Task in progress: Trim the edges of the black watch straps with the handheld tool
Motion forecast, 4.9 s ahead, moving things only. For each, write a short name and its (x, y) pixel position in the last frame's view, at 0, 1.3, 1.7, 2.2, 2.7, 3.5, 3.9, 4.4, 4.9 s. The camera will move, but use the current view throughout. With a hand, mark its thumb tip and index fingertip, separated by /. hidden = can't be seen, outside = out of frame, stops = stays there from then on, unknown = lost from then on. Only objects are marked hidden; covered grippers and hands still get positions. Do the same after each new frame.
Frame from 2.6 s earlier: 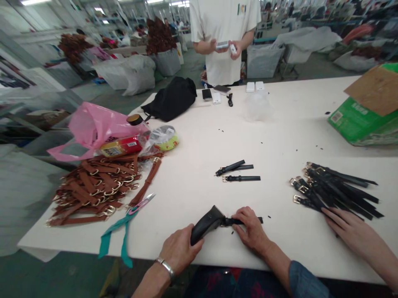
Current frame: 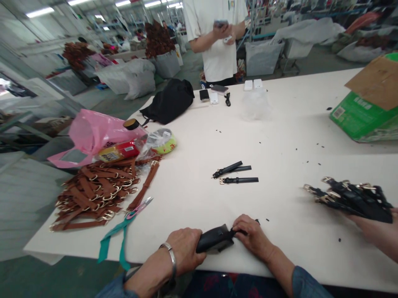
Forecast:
black handheld trimmer: (214, 239) (215, 235) (220, 226) (219, 233) (204, 232) (216, 237) (222, 243) (226, 242) (230, 239)
left hand: (203, 253)/(200, 246) (201, 256)/(201, 243) (210, 247)/(208, 236) (207, 255)/(205, 239) (196, 248)/(192, 241) (203, 258)/(203, 244) (206, 264)/(208, 249) (210, 264)/(213, 248) (212, 260)/(213, 244)
right hand: (237, 232)/(234, 233) (238, 231)/(234, 224) (240, 231)/(235, 225) (240, 230)/(235, 223) (241, 230)/(235, 228) (239, 236)/(237, 230) (243, 236)/(238, 230) (246, 234)/(240, 213) (246, 231)/(240, 215)

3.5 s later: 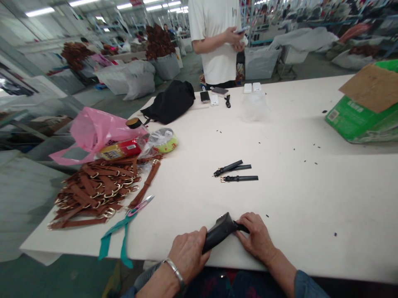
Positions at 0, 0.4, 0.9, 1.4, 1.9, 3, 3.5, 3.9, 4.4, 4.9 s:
black handheld trimmer: (218, 232) (224, 237) (228, 237) (232, 233) (231, 233) (220, 220) (221, 223) (222, 220) (220, 220) (223, 229)
left hand: (206, 251)/(206, 239) (209, 257)/(211, 243) (213, 257)/(216, 242) (215, 253)/(216, 239) (217, 251)/(217, 238) (212, 233)/(207, 228) (210, 234)/(206, 227) (214, 229)/(209, 224) (208, 229)/(206, 225) (211, 239)/(208, 234)
right hand: (240, 231)/(238, 225) (244, 231)/(239, 226) (247, 229)/(241, 209) (246, 227)/(241, 211) (245, 226)/(241, 212) (245, 225)/(241, 213) (244, 234)/(242, 233) (245, 232)/(245, 235) (246, 233)/(242, 229) (246, 236)/(242, 235)

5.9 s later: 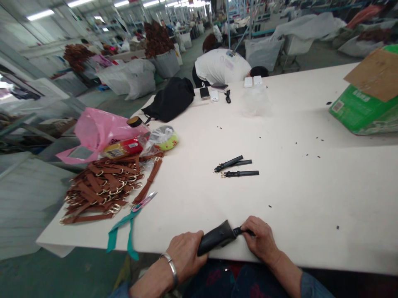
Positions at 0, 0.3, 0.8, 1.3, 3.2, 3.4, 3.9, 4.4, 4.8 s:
black handheld trimmer: (216, 238) (211, 241) (205, 227) (205, 232) (199, 229) (200, 228) (212, 226) (212, 227) (215, 223)
black strap with gold buckle: (243, 231) (242, 232) (239, 234) (239, 228) (324, 177) (324, 177) hidden hidden hidden
black strap with gold buckle: (240, 174) (240, 174) (240, 174) (240, 174) hidden (241, 207) (245, 212) stops
left hand: (204, 251)/(203, 245) (201, 255)/(200, 248) (197, 244)/(194, 238) (196, 249)/(193, 243) (190, 247)/(186, 234) (190, 246)/(188, 233) (201, 242)/(200, 232) (199, 243)/(200, 231) (204, 239)/(203, 229)
right hand: (247, 233)/(244, 232) (247, 233)/(243, 233) (244, 233)/(238, 230) (247, 222)/(245, 225) unknown

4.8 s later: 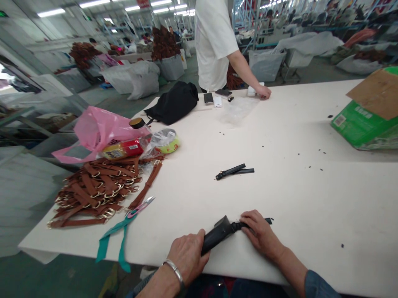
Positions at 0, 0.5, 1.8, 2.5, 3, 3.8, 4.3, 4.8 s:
black handheld trimmer: (216, 235) (220, 237) (219, 231) (219, 231) (232, 233) (240, 227) stops
left hand: (204, 253)/(203, 242) (206, 254)/(205, 243) (207, 248)/(205, 239) (207, 244)/(204, 237) (221, 247)/(218, 237) (228, 237)/(225, 228) stops
right hand: (244, 230)/(238, 223) (246, 230)/(240, 225) (246, 230)/(241, 226) (251, 233)/(245, 226) (251, 235)/(247, 226) (254, 236)/(248, 227) stops

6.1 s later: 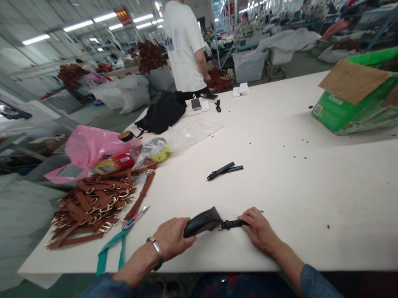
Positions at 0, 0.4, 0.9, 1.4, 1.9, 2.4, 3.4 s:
black handheld trimmer: (203, 223) (213, 224) (204, 224) (213, 243) (213, 245) (211, 243) (213, 245)
left hand: (194, 236)/(192, 231) (201, 240)/(198, 234) (196, 239)/(194, 235) (202, 259)/(199, 252) stops
right hand: (245, 227)/(239, 222) (241, 229)/(238, 223) (240, 226)/(236, 225) (242, 234)/(238, 236) (244, 234)/(241, 235) (244, 234)/(240, 229) (244, 233)/(238, 229)

